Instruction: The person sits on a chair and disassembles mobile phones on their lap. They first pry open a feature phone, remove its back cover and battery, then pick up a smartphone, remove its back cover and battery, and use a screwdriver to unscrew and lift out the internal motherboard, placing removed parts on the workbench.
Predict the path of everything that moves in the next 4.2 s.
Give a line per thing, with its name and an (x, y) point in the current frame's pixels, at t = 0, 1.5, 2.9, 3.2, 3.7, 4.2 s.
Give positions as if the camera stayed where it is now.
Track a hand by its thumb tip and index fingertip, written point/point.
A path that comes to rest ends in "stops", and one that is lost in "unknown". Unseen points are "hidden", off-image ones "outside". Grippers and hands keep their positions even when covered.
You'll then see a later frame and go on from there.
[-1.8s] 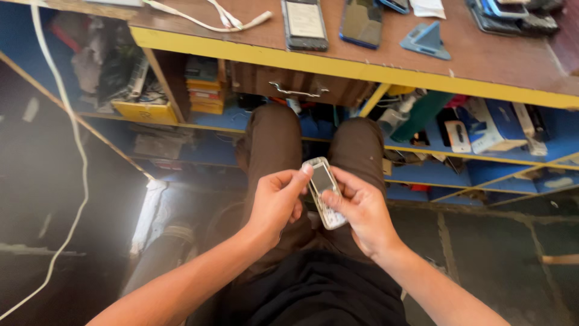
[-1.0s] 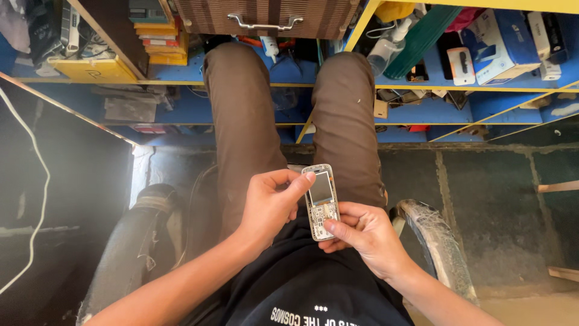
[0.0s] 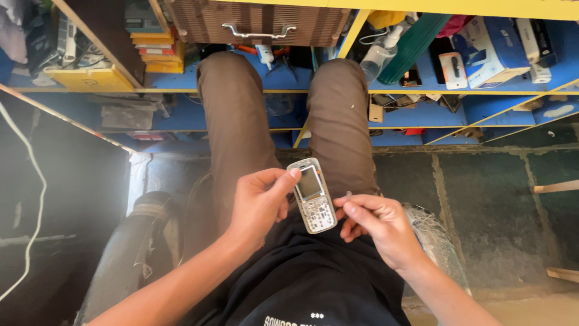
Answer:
white feature phone: (312, 196) (331, 190) (332, 206) (324, 211) (336, 209) (349, 223)
small purple screwdriver: hidden (303, 216) (288, 180) (305, 198) (289, 207) (287, 217)
thin metal pry blade: (347, 196) (367, 185) (345, 209) (341, 211) (332, 216) (322, 222)
left hand: (296, 171)/(300, 186) (316, 226)/(323, 221) (314, 201)/(315, 188) (328, 224)/(330, 205) (318, 223)/(318, 215) (320, 228)/(315, 218)
right hand: (349, 206)/(336, 202) (370, 192)/(356, 201) (349, 221)/(332, 220) (334, 229)/(321, 226) (344, 228)/(353, 181) (354, 248)/(376, 190)

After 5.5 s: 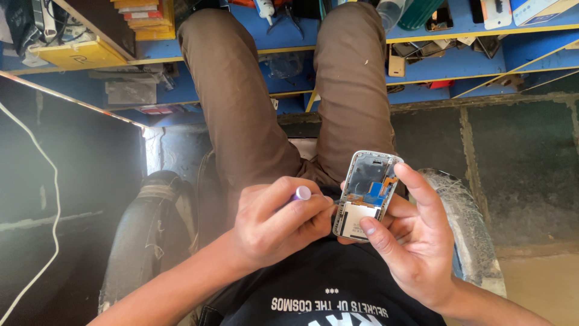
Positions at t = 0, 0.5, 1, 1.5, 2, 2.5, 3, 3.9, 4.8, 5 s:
white feature phone: (365, 197) (364, 196) (360, 202) (361, 198) (356, 199) (356, 175) (357, 164) (348, 158) stops
small purple screwdriver: (299, 195) (303, 190) (307, 193) (300, 194) (307, 187) (290, 165) (277, 148) (272, 146) (301, 158) (302, 159)
thin metal pry blade: (337, 202) (336, 199) (336, 203) (337, 203) (336, 198) (306, 169) (304, 145) (291, 142) (314, 189) hidden
left hand: (325, 199)/(323, 198) (321, 198)/(321, 197) (323, 207)/(322, 202) (323, 203)/(324, 200) (327, 205)/(329, 195) (291, 171)/(290, 184) (292, 154)/(301, 137) (290, 148)/(296, 132) (315, 182)/(330, 155) (314, 186)/(330, 157)
right hand: (370, 225)/(400, 163) (370, 225)/(395, 159) (370, 229)/(385, 163) (368, 224)/(385, 158) (364, 226)/(378, 160) (367, 194)/(379, 130) (362, 183)/(383, 118) (359, 194)/(373, 117) (356, 193)/(373, 116) (359, 192)/(365, 118)

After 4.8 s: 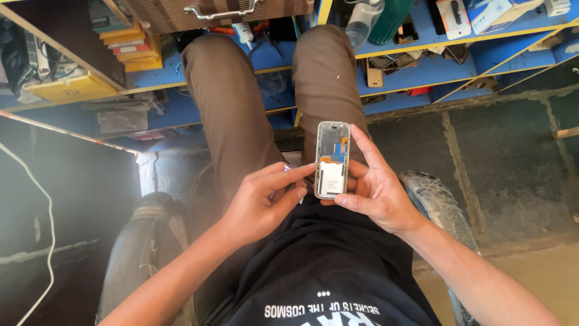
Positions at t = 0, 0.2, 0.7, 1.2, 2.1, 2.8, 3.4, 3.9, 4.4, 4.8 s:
white feature phone: (332, 160) (332, 161) (330, 166) (333, 172) (330, 182) (330, 162) (339, 153) (340, 152) (358, 159) (382, 162)
small purple screwdriver: (287, 169) (287, 171) (294, 179) (301, 189) (269, 182) (266, 177) (268, 177) stops
thin metal pry blade: (301, 198) hidden hidden hidden (308, 185) (304, 182) (305, 180) (305, 180) (304, 181) (309, 181)
left hand: (302, 191)/(314, 165) (301, 195)/(313, 166) (304, 199)/(319, 176) (306, 211)/(327, 188) (297, 187)/(298, 183) (291, 179)/(291, 176) (293, 179)/(293, 175) (293, 179)/(294, 175) (294, 180)/(294, 177) (299, 180)/(300, 175)
right hand: (341, 199)/(351, 125) (343, 197)/(344, 128) (361, 168)/(333, 145) (341, 168)/(332, 157) (343, 167)/(329, 164) (347, 177)/(337, 144) (348, 165)/(347, 136) (349, 165)/(347, 136) (367, 141)/(356, 151) (414, 128)/(349, 130)

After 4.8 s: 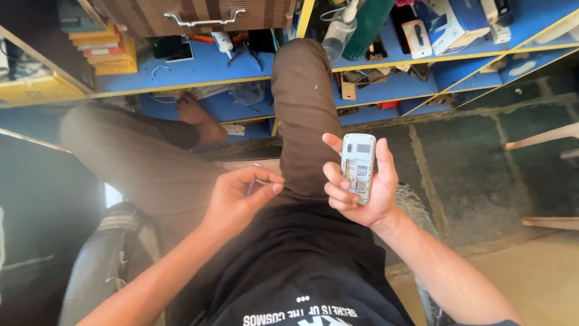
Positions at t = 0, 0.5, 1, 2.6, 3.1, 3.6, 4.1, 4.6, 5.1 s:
white feature phone: (357, 168) (362, 174) (341, 182) hidden outside stops
small purple screwdriver: (251, 185) (251, 186) (238, 183) (253, 178) (241, 154) (248, 156) (247, 172) (246, 177) (252, 172)
thin metal pry blade: (288, 188) (288, 190) (276, 182) hidden (271, 171) (285, 148) (273, 174) (276, 175) (288, 167)
left hand: (278, 187)/(279, 182) (278, 189)/(278, 184) (265, 184)/(264, 178) (270, 197)/(271, 192) (261, 174)/(263, 169) (275, 152)/(275, 148) (269, 171)/(273, 167) (273, 174)/(275, 168) (279, 174)/(279, 171)
right hand: (385, 138)/(326, 138) (388, 143)/(332, 141) (365, 149)/(308, 156) unknown

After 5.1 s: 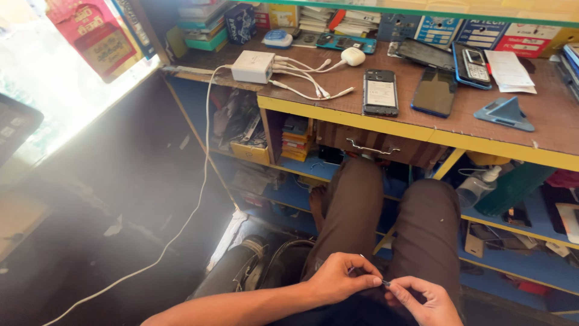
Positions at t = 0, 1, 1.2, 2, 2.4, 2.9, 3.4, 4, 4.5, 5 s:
small purple screwdriver: (353, 267) (360, 272) (353, 273) (313, 287) (318, 291) (320, 294) (318, 292) (310, 284) (299, 279) (294, 276)
thin metal pry blade: (385, 283) (392, 285) (442, 244) outside outside hidden hidden hidden hidden hidden
left hand: (377, 282)/(377, 279) (383, 284)/(382, 283) (376, 284)/(374, 285) (336, 284)/(332, 289) (333, 287)/(316, 291) (335, 286)/(320, 290) (335, 281)/(319, 286) (327, 272)/(311, 276) (314, 268)/(303, 276) (312, 265)/(301, 273)
right hand: (397, 290)/(392, 286) (406, 290)/(399, 286) (412, 267)/(408, 270) outside outside outside (527, 86)/(526, 79) (305, 167)/(305, 158) (329, 241)/(327, 238) (332, 236)/(334, 237)

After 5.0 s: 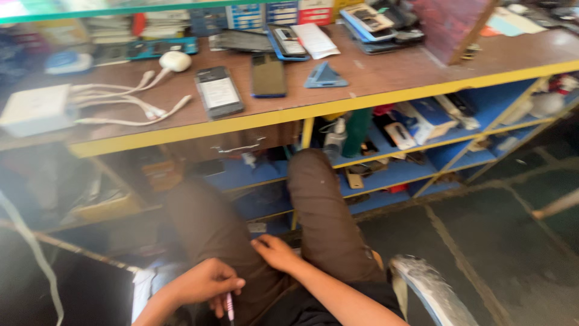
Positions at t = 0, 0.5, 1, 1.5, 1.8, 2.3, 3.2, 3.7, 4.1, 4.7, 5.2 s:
small purple screwdriver: (229, 305) (217, 302) (209, 306) (208, 308) (206, 307) (206, 302) (219, 308) (224, 306) (222, 308) (224, 309) (235, 298)
left hand: (241, 282)/(234, 296) (228, 291)/(225, 302) (221, 289)/(215, 303) (218, 291)/(213, 304) (217, 291)/(212, 305) (220, 289)/(218, 302) (231, 286)/(226, 300) (234, 285)/(230, 299) (233, 285)/(227, 300) (235, 286)/(227, 301) (245, 274)/(235, 291)
right hand: (249, 241)/(252, 239) (243, 251)/(246, 248) (240, 252)/(242, 249) (239, 253)/(241, 250) (239, 251)/(242, 244) (240, 250)/(241, 245) (245, 247)/(247, 244) (251, 244)/(250, 240) (251, 184)/(249, 187) (201, 100)/(216, 87) (203, 91)/(231, 65)

